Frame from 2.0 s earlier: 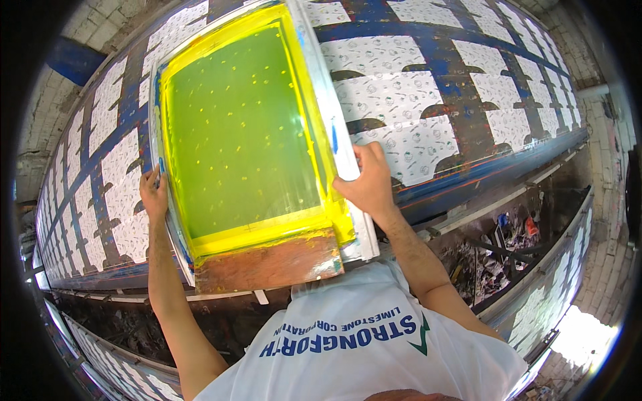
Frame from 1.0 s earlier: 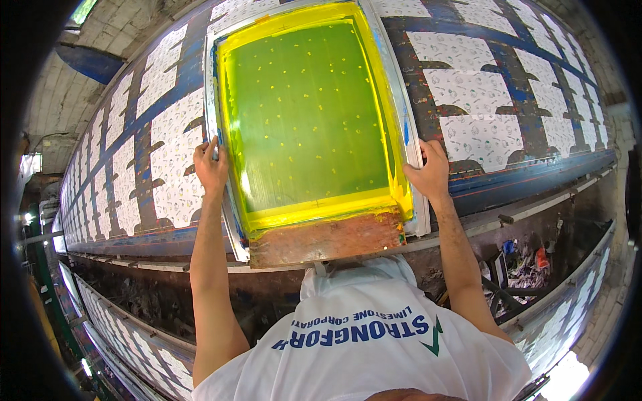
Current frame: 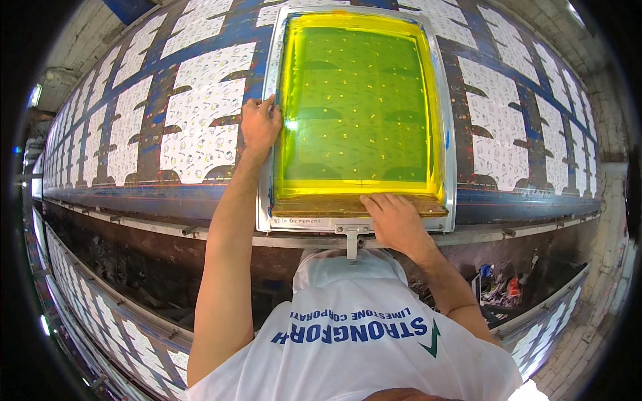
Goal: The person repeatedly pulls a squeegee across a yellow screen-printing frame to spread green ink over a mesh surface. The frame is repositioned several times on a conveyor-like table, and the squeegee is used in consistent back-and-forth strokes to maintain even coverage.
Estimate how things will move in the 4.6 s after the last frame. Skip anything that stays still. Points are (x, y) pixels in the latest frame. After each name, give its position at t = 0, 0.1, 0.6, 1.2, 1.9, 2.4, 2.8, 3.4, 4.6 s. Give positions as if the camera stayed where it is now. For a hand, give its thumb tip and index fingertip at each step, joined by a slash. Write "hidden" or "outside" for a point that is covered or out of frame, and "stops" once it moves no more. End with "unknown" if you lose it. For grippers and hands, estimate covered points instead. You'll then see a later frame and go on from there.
screen-printing frame with yellow-green mesh: (359, 108) (359, 107) (357, 109) (358, 112) (355, 115) (358, 113) (358, 116) (365, 117) (470, 111)
wooden squeegee: (359, 207) (360, 206) (362, 109) (360, 22) (360, 104) (361, 198) (361, 214) (356, 224) (471, 215)
left hand: (277, 108)/(272, 97) (278, 107)/(274, 97) (271, 108)/(274, 98) (262, 123)/(269, 105) (264, 115)/(272, 98) (280, 106)/(274, 94) (276, 106)/(269, 94) (266, 107)/(260, 98) (381, 94)/(374, 80)
right hand: (380, 220)/(367, 200) (378, 218)/(367, 196) (376, 121)/(373, 108) (365, 25)/(366, 20) (375, 109)/(368, 102) (378, 205)/(369, 191) (373, 225)/(367, 209) (443, 170)/(452, 159) (517, 165)/(524, 156)

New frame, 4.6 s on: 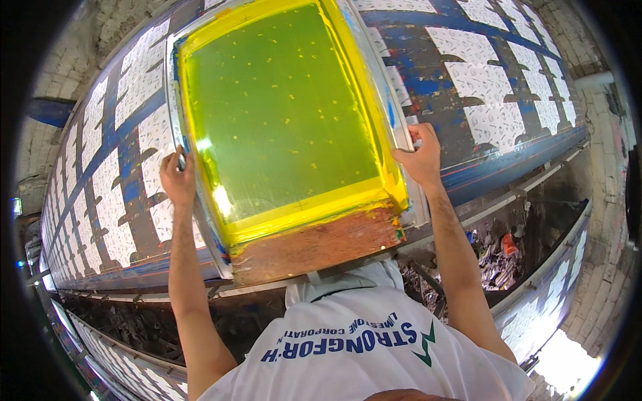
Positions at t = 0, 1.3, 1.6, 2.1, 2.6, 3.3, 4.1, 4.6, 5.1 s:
screen-printing frame with yellow-green mesh: (281, 118) (344, 121) (347, 119) (345, 119) (342, 126) (345, 134) (347, 125) (343, 116) (358, 115)
wooden squeegee: (317, 247) (378, 233) (378, 222) (357, 146) (334, 24) (332, 69) (382, 210) (392, 234) (380, 232)
left hand: (189, 155)/(179, 147) (259, 139)/(249, 129) (263, 135)/(254, 126) (256, 138)/(255, 127) (245, 148)/(247, 132) (244, 150)/(246, 131) (263, 134)/(249, 123) (253, 137)/(242, 127) (246, 141)/(237, 131)
right hand: (396, 147)/(406, 129) (407, 246)/(391, 233) (404, 232)/(384, 216) (377, 153)/(364, 136) (324, 29)/(323, 25) (343, 71)/(338, 67) (397, 213)/(385, 203) (416, 246)/(403, 221) (451, 150)/(456, 143)

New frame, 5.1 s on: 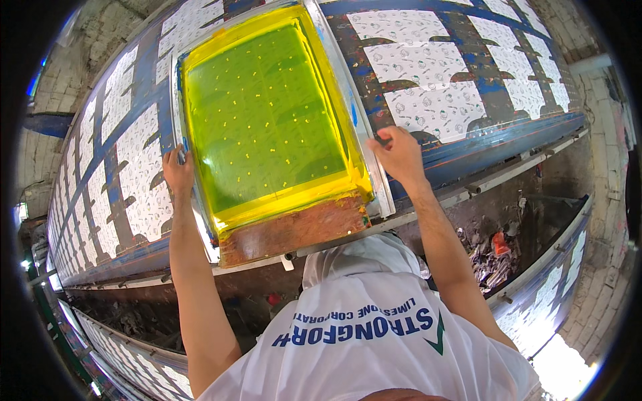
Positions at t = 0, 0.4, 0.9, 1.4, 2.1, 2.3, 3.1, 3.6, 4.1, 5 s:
screen-printing frame with yellow-green mesh: (267, 120) (264, 118) (309, 84) (413, 71) (425, 74) (403, 80) (413, 75) (412, 79) (409, 86) (414, 82)
wooden squeegee: (294, 232) (296, 235) (332, 214) (448, 180) (454, 177) (463, 173) (441, 126) (391, 22) (387, 20) (411, 54)
left hand: (187, 152)/(180, 145) (187, 156)/(180, 148) (200, 127)/(193, 118) (313, 93)/(303, 82) (328, 98)/(319, 86) (331, 96)/(322, 85) (335, 98)/(334, 80) (333, 98)/(333, 84) (332, 100)/(332, 86) (335, 95)/(335, 81)
right hand: (368, 144)/(381, 135) (363, 150)/(373, 132) (412, 117)/(421, 100) (490, 110)/(492, 99) (493, 122)/(498, 102) (480, 181)/(471, 158) (453, 132)/(447, 120) (399, 25)/(398, 22) (394, 24)/(392, 20) (423, 57)/(418, 52)

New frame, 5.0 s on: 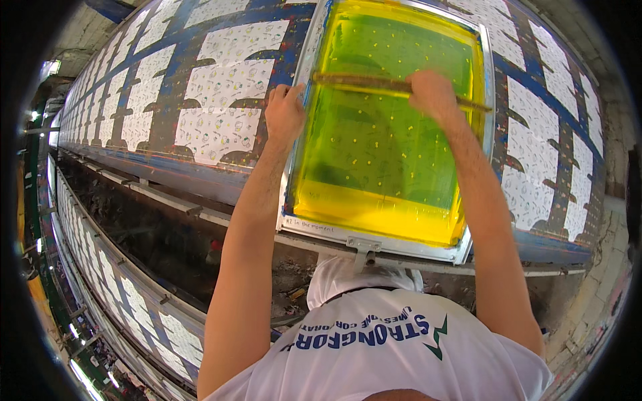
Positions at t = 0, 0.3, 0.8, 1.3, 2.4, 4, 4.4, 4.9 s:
screen-printing frame with yellow-green mesh: (389, 118) (391, 122) (393, 123) (394, 109) (403, 117) (526, 166) (514, 156) (525, 157)
wooden squeegee: (403, 87) (387, 186) (380, 216) (380, 242) (370, 238) (500, 258) (513, 257) (514, 246)
left hand: (295, 99)/(302, 86) (301, 95)/(305, 83) (310, 92)/(305, 79) (300, 92)/(295, 79) (293, 95)/(290, 83) (461, 135)/(461, 120) (469, 135)/(470, 120) (477, 135)/(476, 123)
right hand: (415, 96)/(415, 88) (400, 195)/(397, 186) (394, 227)/(391, 219) (391, 259)/(386, 242) (468, 203)/(479, 195) (546, 226)/(554, 218) (518, 270)/(523, 255) (518, 252)/(518, 239)

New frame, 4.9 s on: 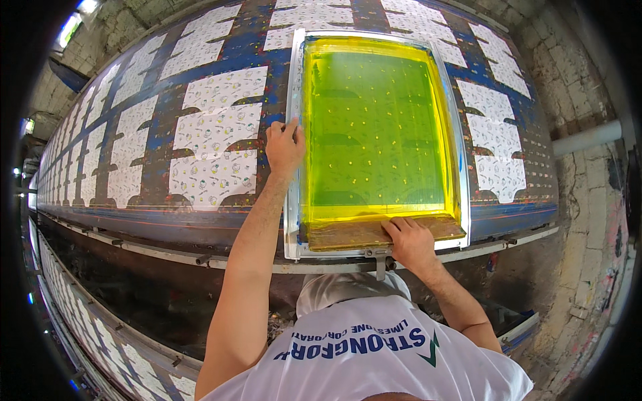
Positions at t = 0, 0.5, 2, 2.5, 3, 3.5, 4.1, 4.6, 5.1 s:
screen-printing frame with yellow-green mesh: (375, 130) (375, 133) (373, 143) (377, 150) (379, 142) (367, 136) (380, 134) (403, 129) (488, 140)
wooden squeegee: (385, 232) (380, 121) (378, 112) (383, 223) (387, 234) (391, 244) (380, 247) (398, 246) (492, 229)
left hand: (299, 131)/(296, 120) (289, 141)/(293, 122) (286, 140)/(294, 122) (301, 130)/(297, 117) (299, 132)/(292, 117) (285, 133)/(280, 120) (283, 136)/(278, 123) (288, 128)/(282, 115) (417, 130)/(416, 113)
right hand: (397, 237)/(386, 221) (388, 129)/(386, 122) (389, 118)/(385, 112) (398, 228)/(391, 220) (394, 240)/(388, 231) (448, 232)/(453, 236) (448, 203)/(459, 191) (475, 194)/(484, 183) (525, 191)/(528, 184)

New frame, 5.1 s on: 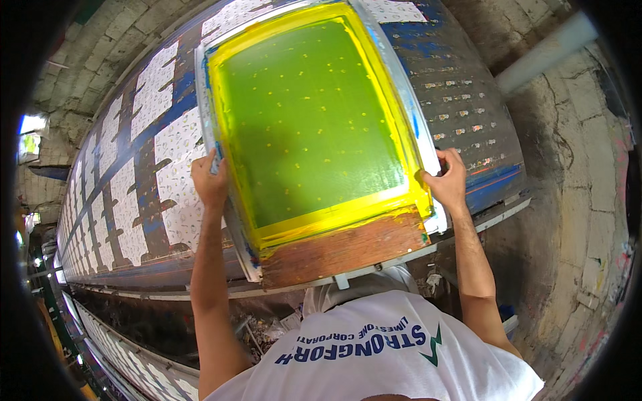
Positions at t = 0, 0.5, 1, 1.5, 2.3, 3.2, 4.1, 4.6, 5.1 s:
screen-printing frame with yellow-green mesh: (311, 128) (337, 124) (339, 129) (332, 129) (331, 130) (329, 137) (334, 138) (334, 139) (337, 132)
wooden squeegee: (345, 249) (369, 248) (369, 246) (364, 233) (320, 79) (306, 40) (298, 87) (330, 183) (367, 227)
left hand: (222, 163)/(213, 149) (243, 162)/(233, 149) (252, 159)/(243, 148) (257, 152)/(251, 142) (252, 154)/(248, 146) (248, 159)/(244, 151) (246, 159)/(245, 148) (245, 160)/(247, 142) (251, 154)/(251, 137)
right hand: (425, 171)/(431, 156) (441, 176)/(448, 161) (430, 195)/(440, 169) (392, 244)/(371, 229) (336, 81)/(326, 75) (318, 42)/(310, 36) (308, 80)/(295, 79) (343, 173)/(332, 173) (388, 226)/(375, 216)

